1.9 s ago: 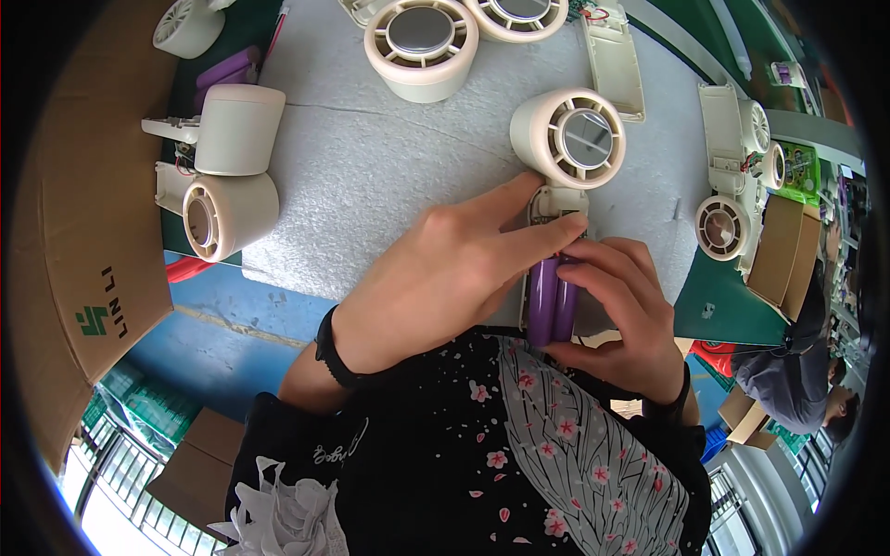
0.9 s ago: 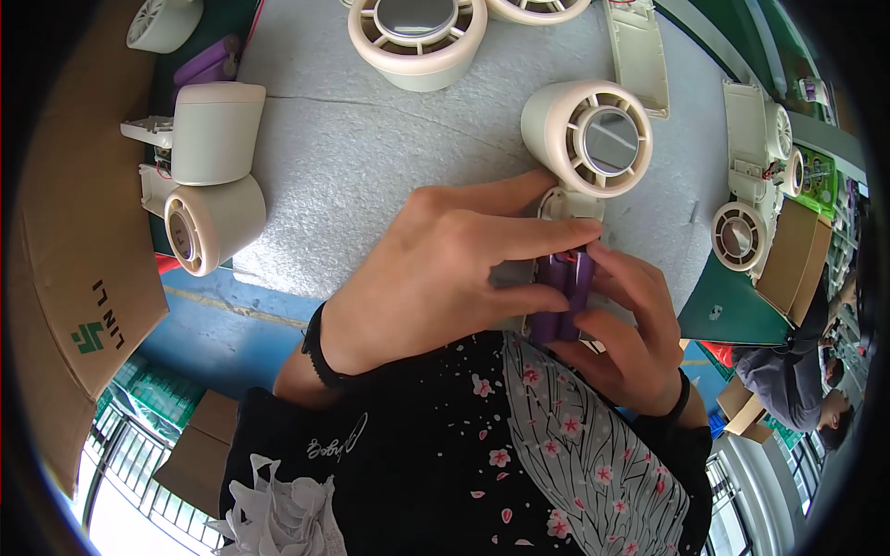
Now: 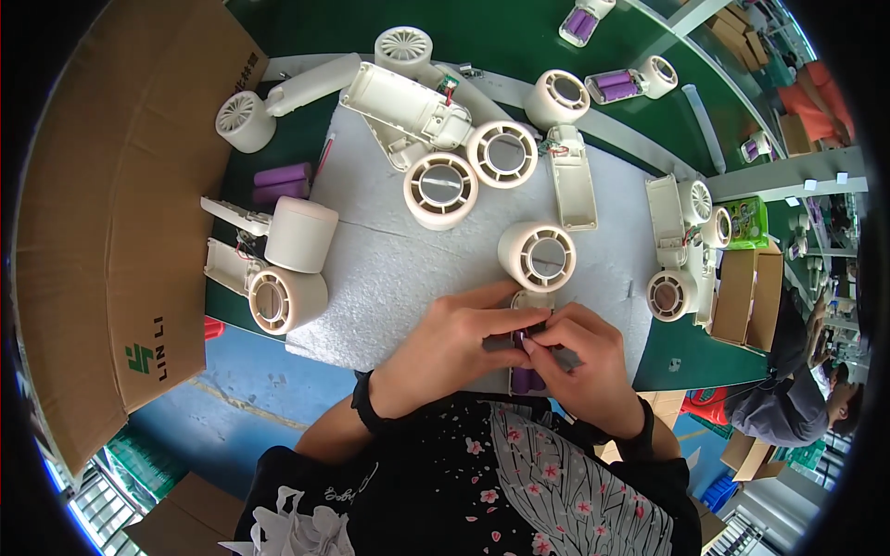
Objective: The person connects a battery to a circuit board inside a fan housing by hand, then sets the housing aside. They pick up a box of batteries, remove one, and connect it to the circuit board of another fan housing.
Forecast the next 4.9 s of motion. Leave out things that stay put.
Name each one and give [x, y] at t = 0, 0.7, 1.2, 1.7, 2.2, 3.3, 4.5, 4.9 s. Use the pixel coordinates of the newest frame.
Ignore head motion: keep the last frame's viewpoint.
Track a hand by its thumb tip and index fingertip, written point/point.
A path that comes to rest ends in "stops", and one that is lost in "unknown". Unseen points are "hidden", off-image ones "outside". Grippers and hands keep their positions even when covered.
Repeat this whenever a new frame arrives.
cream handheld fan housing: [533, 297] [656, 209] [566, 24] [587, 44] [625, 87] stops
purple battery pack: [527, 364] [571, 164] [578, 52] [597, 74] [631, 123] stops
cream handheld fan housing: hidden outside outside outside outside [433, 337] [481, 308] [520, 295]
purple battery pack: hidden hidden hidden hidden hidden hidden [689, 118] [592, 346]
left hand: [521, 358]/[543, 310] [542, 352]/[552, 311] [533, 338]/[543, 316] [539, 335]/[549, 314] [536, 337]/[544, 314] [533, 332]/[531, 315] [531, 341]/[520, 320] [505, 351]/[509, 321]
right hand: [530, 349]/[537, 338] [673, 285]/[665, 216] [571, 56]/[573, 30] outside outside [548, 267]/[551, 246] [808, 87]/[754, 28] [601, 292]/[599, 291]

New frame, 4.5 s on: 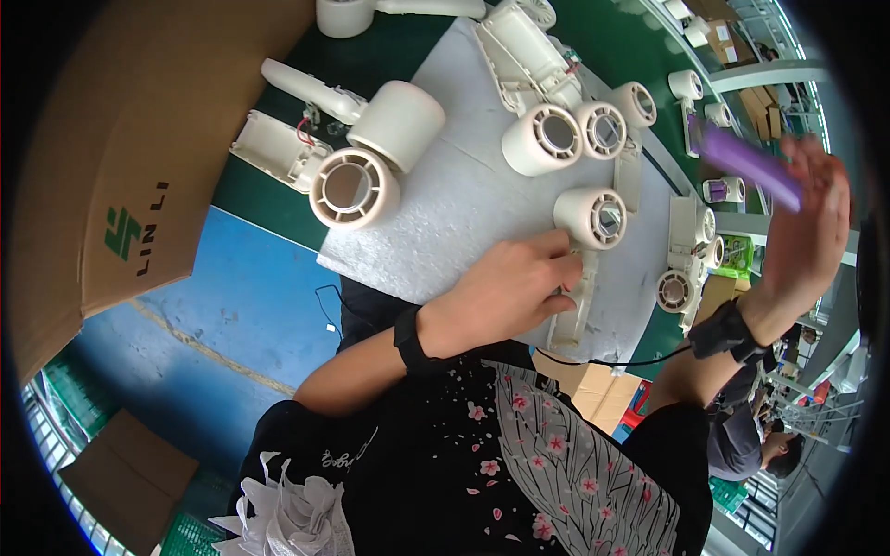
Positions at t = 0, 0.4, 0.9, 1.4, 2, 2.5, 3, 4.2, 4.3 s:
purple battery pack: [751, 168] [617, 321] [591, 328] [589, 327] [588, 324] [587, 323] [599, 315] stops
left hand: [564, 307]/[562, 284] [542, 312]/[558, 281] [531, 306]/[554, 284] [523, 305]/[561, 282] [532, 313]/[568, 300] [531, 309]/[566, 297] [552, 320]/[566, 293] [544, 304]/[561, 264] [544, 303]/[561, 263]
right hand: [830, 183]/[810, 137] [634, 275]/[629, 275] [561, 305]/[590, 310] [556, 308]/[581, 309] [559, 306]/[576, 302] [558, 307]/[578, 302] [563, 309]/[574, 288] stops

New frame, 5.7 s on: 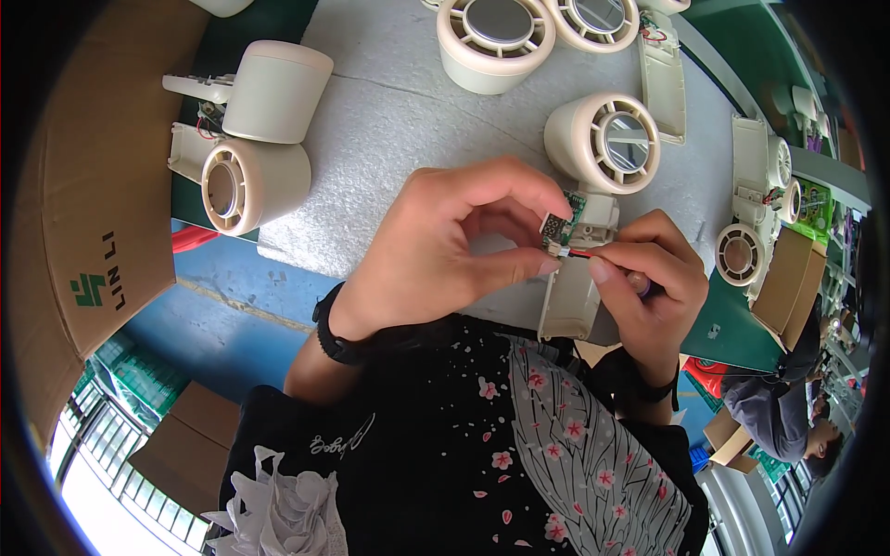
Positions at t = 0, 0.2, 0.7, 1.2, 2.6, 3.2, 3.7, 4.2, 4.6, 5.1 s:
purple battery pack: [638, 284] [638, 284] [629, 289] [610, 277] [614, 268] [623, 264] [638, 269] [636, 272] [641, 267] [647, 276]
left hand: [538, 274]/[564, 210] [539, 278]/[563, 214] [543, 266]/[569, 217] [529, 257]/[592, 213] [529, 253]/[569, 229] [530, 252]/[574, 223] [543, 248]/[585, 206] [544, 250]/[586, 207] [555, 252]/[588, 208] [568, 247]/[595, 219]
right hand: [586, 265]/[595, 248] [587, 263]/[597, 249] [571, 268]/[580, 244] [562, 282]/[575, 249] [569, 257]/[583, 203] [574, 251]/[589, 205] [597, 241]/[610, 216] [595, 245]/[599, 220] [600, 244]/[608, 222] [594, 248]/[612, 224]

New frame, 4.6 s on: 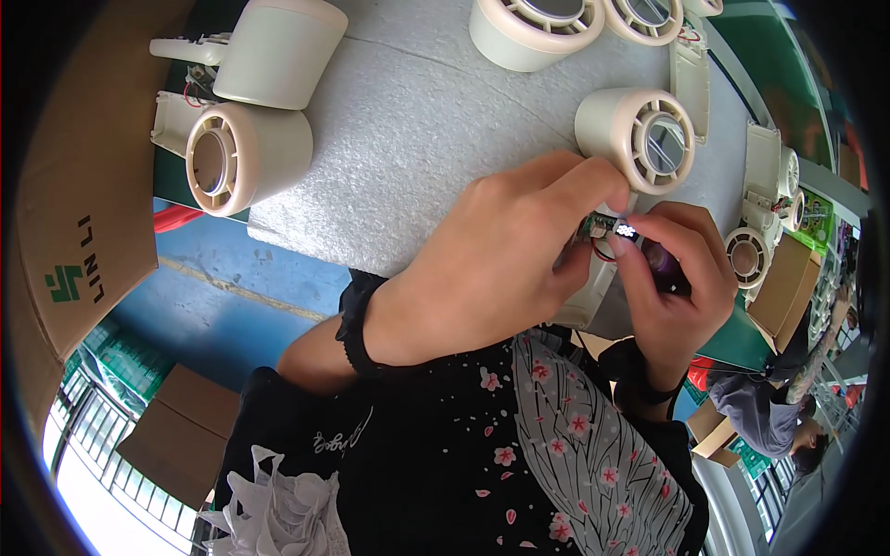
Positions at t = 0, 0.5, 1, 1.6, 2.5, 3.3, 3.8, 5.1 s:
purple battery pack: [665, 265] [669, 275] [654, 285] [639, 265] [637, 262] [639, 263] [651, 264] [646, 333]
left hand: [573, 243]/[614, 201] [588, 239]/[621, 214] [580, 235]/[618, 221] [558, 248]/[604, 231] [557, 239]/[602, 223] [542, 239]/[588, 216] [555, 240]/[596, 218] [559, 248]/[608, 215]
right hand: [618, 238]/[631, 217] [612, 241]/[633, 219] [607, 302]/[638, 215] [649, 272]/[662, 251] [641, 288]/[652, 278] [655, 284]/[668, 279] [760, 301]/[777, 281] [644, 399]/[628, 255]

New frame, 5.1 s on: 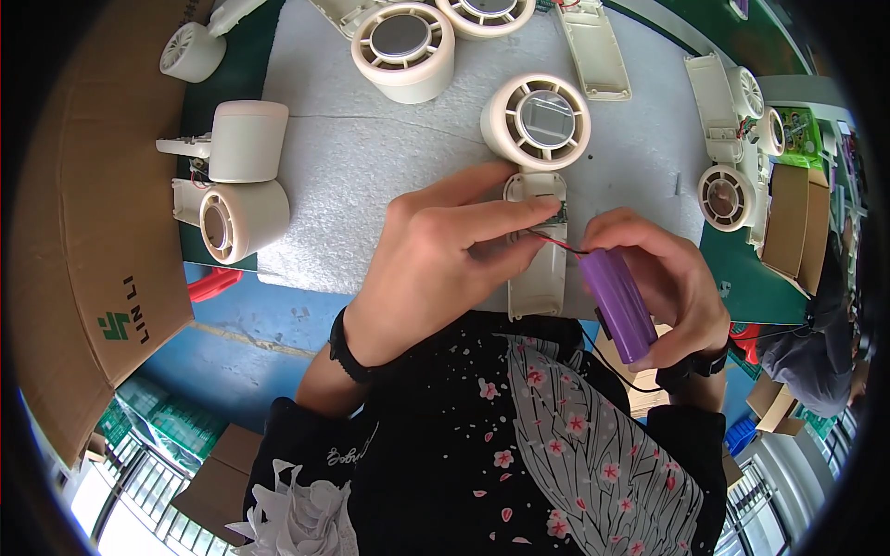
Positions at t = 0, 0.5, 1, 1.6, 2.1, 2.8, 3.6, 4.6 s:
cream handheld fan housing: [537, 186] [540, 186] [544, 188] [553, 199] [549, 194] [622, 184] [745, 14] [745, 14]
purple battery pack: [617, 304] [553, 303] [544, 288] [542, 278] [538, 271] hidden hidden [781, 50]
cream handheld fan housing: [584, 17] [584, 17] [584, 17] [584, 17] [584, 17] [584, 17] [584, 17] [562, 228]
left hand: [515, 243]/[544, 199] [517, 241]/[550, 203] [510, 238]/[551, 203] [528, 276]/[558, 205] [525, 270]/[550, 202] [576, 295]/[595, 222] [535, 250]/[548, 224] [529, 270]/[530, 212]
right hand: [633, 374]/[582, 232] [564, 361]/[552, 257] [553, 333]/[548, 267] [554, 324]/[556, 272] [550, 318]/[537, 238] [609, 305]/[633, 206] outside [548, 214]/[568, 112]

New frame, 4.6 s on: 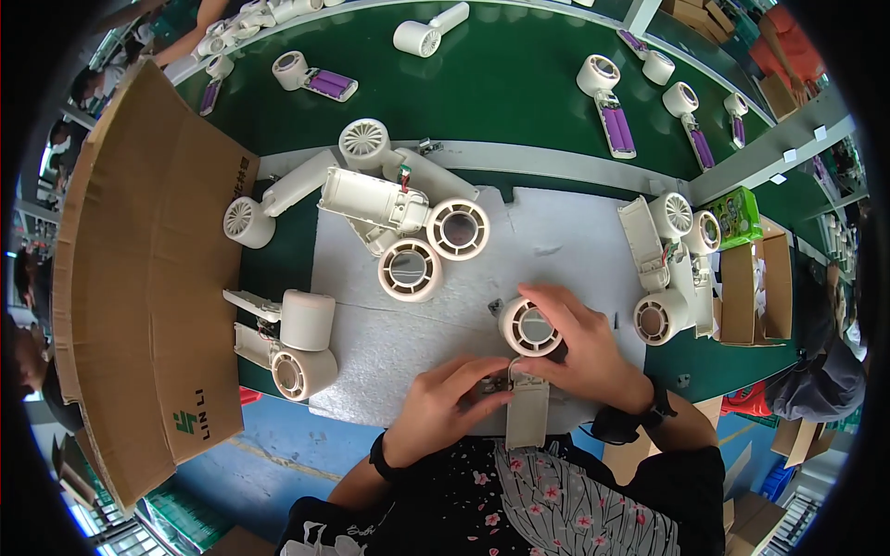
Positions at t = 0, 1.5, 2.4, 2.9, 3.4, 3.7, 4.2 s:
cream handheld fan housing: [528, 371] [580, 292] [547, 292] [527, 320] [535, 332] [535, 338] [543, 340]
left hand: [508, 402]/[504, 364] [144, 486]/[120, 503] [167, 258]/[174, 225] [174, 168]/[147, 134] [180, 165]/[157, 148] [180, 168]/[148, 153] [171, 169]/[138, 156]
right hand: [516, 364]/[525, 290] [567, 292]/[576, 231] [558, 288]/[560, 230] [546, 314]/[549, 253] [550, 322]/[551, 258] [550, 327]/[551, 262] [554, 333]/[556, 269]

